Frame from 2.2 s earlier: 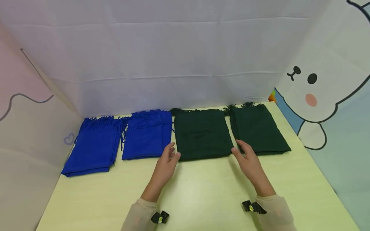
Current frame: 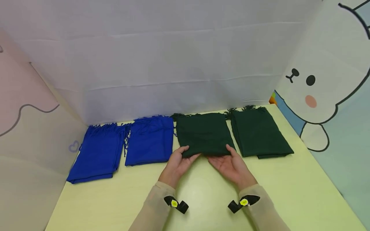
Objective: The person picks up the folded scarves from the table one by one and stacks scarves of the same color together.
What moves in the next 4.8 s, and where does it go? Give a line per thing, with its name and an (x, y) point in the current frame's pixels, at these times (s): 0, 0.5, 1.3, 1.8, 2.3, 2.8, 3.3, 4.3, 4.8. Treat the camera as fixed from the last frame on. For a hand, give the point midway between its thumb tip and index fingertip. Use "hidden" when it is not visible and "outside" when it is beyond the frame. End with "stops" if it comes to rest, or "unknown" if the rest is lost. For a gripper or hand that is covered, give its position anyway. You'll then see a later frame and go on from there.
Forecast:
dark green folded scarf: (204, 134) (203, 135) (204, 138) (206, 143) (207, 147) (208, 150) stops
left hand: (187, 144) (183, 145) (185, 155) (184, 160) (186, 165) (185, 169) (184, 170) (128, 158) (121, 156)
right hand: (219, 149) (227, 143) (229, 149) (231, 152) (234, 158) (234, 162) (238, 161) (216, 150) (192, 145)

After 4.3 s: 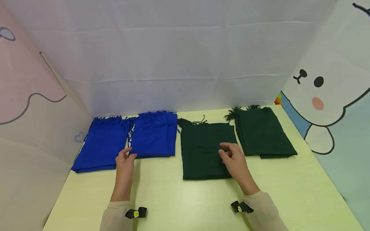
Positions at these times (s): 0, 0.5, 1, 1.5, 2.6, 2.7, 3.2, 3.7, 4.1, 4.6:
left hand: (132, 151) (125, 150) (124, 148) (127, 146) (137, 144) (137, 144) (138, 147) unknown
right hand: (219, 148) (195, 141) (176, 146) (177, 152) (171, 153) (172, 152) (172, 149) (173, 147) (171, 146) (185, 149)

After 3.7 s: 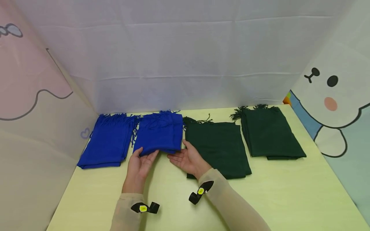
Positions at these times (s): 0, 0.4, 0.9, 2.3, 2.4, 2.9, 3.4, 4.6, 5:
dark green folded scarf: (271, 132) (271, 132) (271, 132) (271, 132) (271, 132) (271, 132) (269, 132) (271, 136) (272, 141)
right hand: (177, 146) (176, 145) (189, 149) (288, 148) (304, 151) (314, 153) (292, 142) (298, 143) (297, 149)

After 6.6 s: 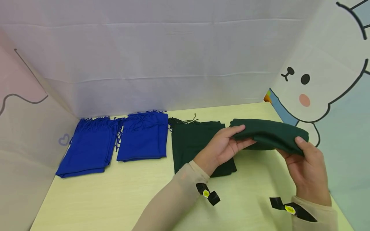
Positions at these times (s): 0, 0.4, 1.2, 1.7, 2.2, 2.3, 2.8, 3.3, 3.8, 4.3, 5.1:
dark green folded scarf: (268, 133) (253, 125) (207, 113) (198, 108) (198, 123) (198, 128) (199, 141) (200, 146) stops
left hand: (247, 126) (230, 121) (185, 110) (178, 103) (179, 120) (180, 127) (184, 151) (185, 160) (184, 162) (183, 163) (142, 164)
right hand: (293, 134) (278, 125) (229, 112) (219, 107) (215, 126) (215, 133) (217, 149) (219, 159) (221, 164) (222, 165) (206, 151)

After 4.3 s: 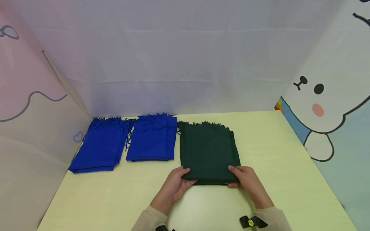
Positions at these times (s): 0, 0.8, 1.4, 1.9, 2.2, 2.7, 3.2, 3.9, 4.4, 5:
blue folded scarf: (152, 137) (152, 137) (152, 137) (152, 137) (153, 137) (153, 138) (152, 144) (150, 154) (150, 158) (150, 157)
left hand: (190, 166) (150, 165) (120, 161) (128, 149) (133, 147) (136, 150) (134, 157) (126, 168) (121, 171) (69, 171)
right hand: (229, 171) (214, 155) (180, 148) (173, 148) (172, 150) (169, 149) (164, 152) (161, 165) (168, 157) (154, 156)

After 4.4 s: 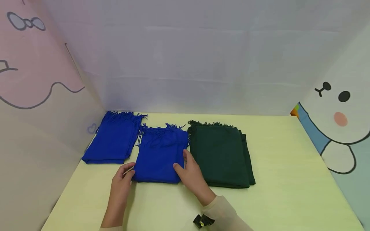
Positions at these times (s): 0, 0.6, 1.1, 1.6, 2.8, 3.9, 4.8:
blue folded scarf: (114, 137) (114, 137) (114, 137) (113, 138) (110, 141) (108, 147) hidden
left hand: (131, 165) (82, 162) (82, 154) (92, 148) (84, 160) (85, 159) unknown
right hand: (178, 156) (165, 153) (152, 147) (133, 150) (129, 152) (123, 147) unknown

